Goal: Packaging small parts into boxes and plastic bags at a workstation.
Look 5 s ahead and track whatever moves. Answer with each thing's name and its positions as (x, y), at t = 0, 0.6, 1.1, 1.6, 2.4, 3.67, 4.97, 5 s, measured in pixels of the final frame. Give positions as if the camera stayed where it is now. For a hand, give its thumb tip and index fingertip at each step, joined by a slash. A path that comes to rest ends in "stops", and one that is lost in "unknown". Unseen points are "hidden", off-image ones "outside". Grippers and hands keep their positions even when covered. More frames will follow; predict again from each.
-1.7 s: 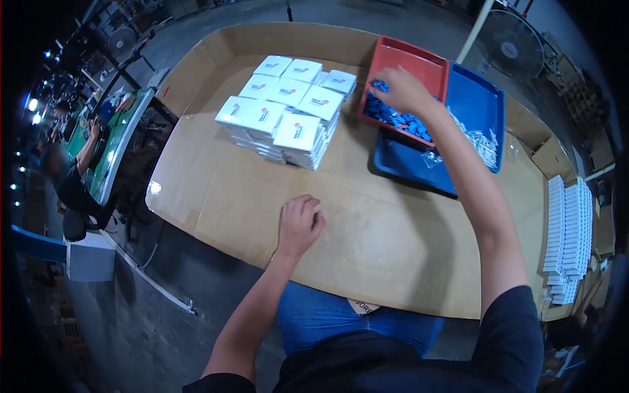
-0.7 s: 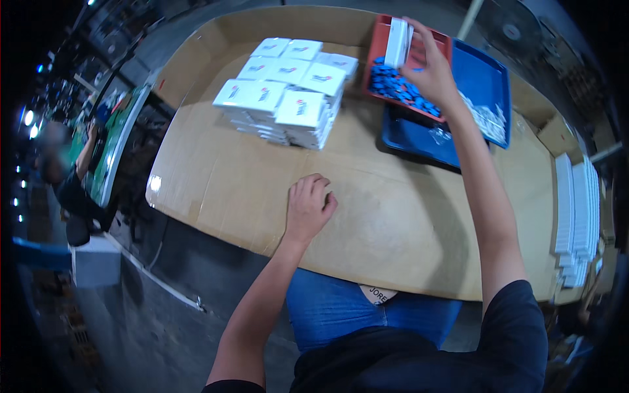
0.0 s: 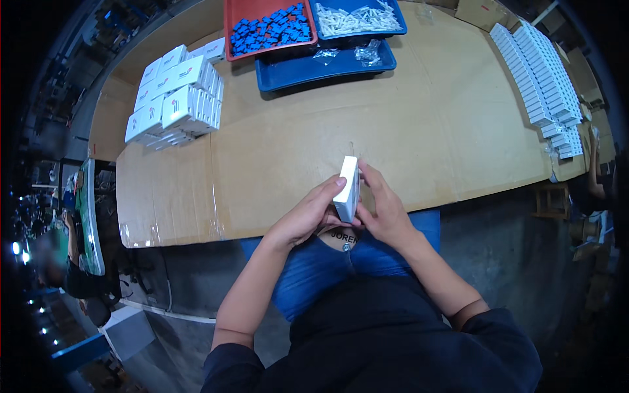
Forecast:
small white printed box: (347, 189) (331, 198) (337, 189) (327, 191) (326, 189) (313, 194) (311, 213) (311, 214)
left hand: (335, 178)/(351, 184) (314, 190)/(343, 181) (323, 183)/(348, 176) (317, 186)/(340, 179) (315, 185)/(328, 170) (308, 194)/(298, 169) (305, 227)/(302, 182) (304, 227)/(302, 182)
right hand: (360, 205)/(357, 163) (329, 224)/(324, 174) (336, 218)/(332, 168) (337, 215)/(325, 172) (340, 197)/(328, 167) (328, 205)/(317, 181) (321, 220)/(311, 193) (321, 221)/(311, 193)

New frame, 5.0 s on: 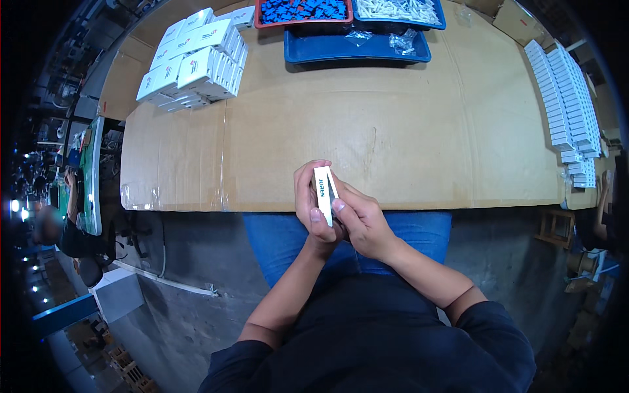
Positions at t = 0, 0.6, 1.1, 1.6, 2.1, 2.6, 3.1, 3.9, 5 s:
small white printed box: (325, 195) (329, 173) (355, 188) (353, 185) (358, 168) (331, 169) stops
left hand: (317, 207)/(320, 160) (323, 191)/(310, 146) (326, 168)/(364, 163) (329, 166)/(364, 164) (362, 184)/(350, 153) (324, 167)/(336, 158) (329, 170)/(333, 158) (324, 175)/(339, 168) (319, 170)/(320, 142)
right hand: (335, 204)/(328, 173) (349, 187)/(345, 160) (350, 216)/(345, 164) (346, 216)/(349, 166) (384, 162)/(356, 146) (349, 192)/(343, 162) (349, 190)/(345, 165) (346, 193)/(342, 170) (336, 198)/(338, 162)

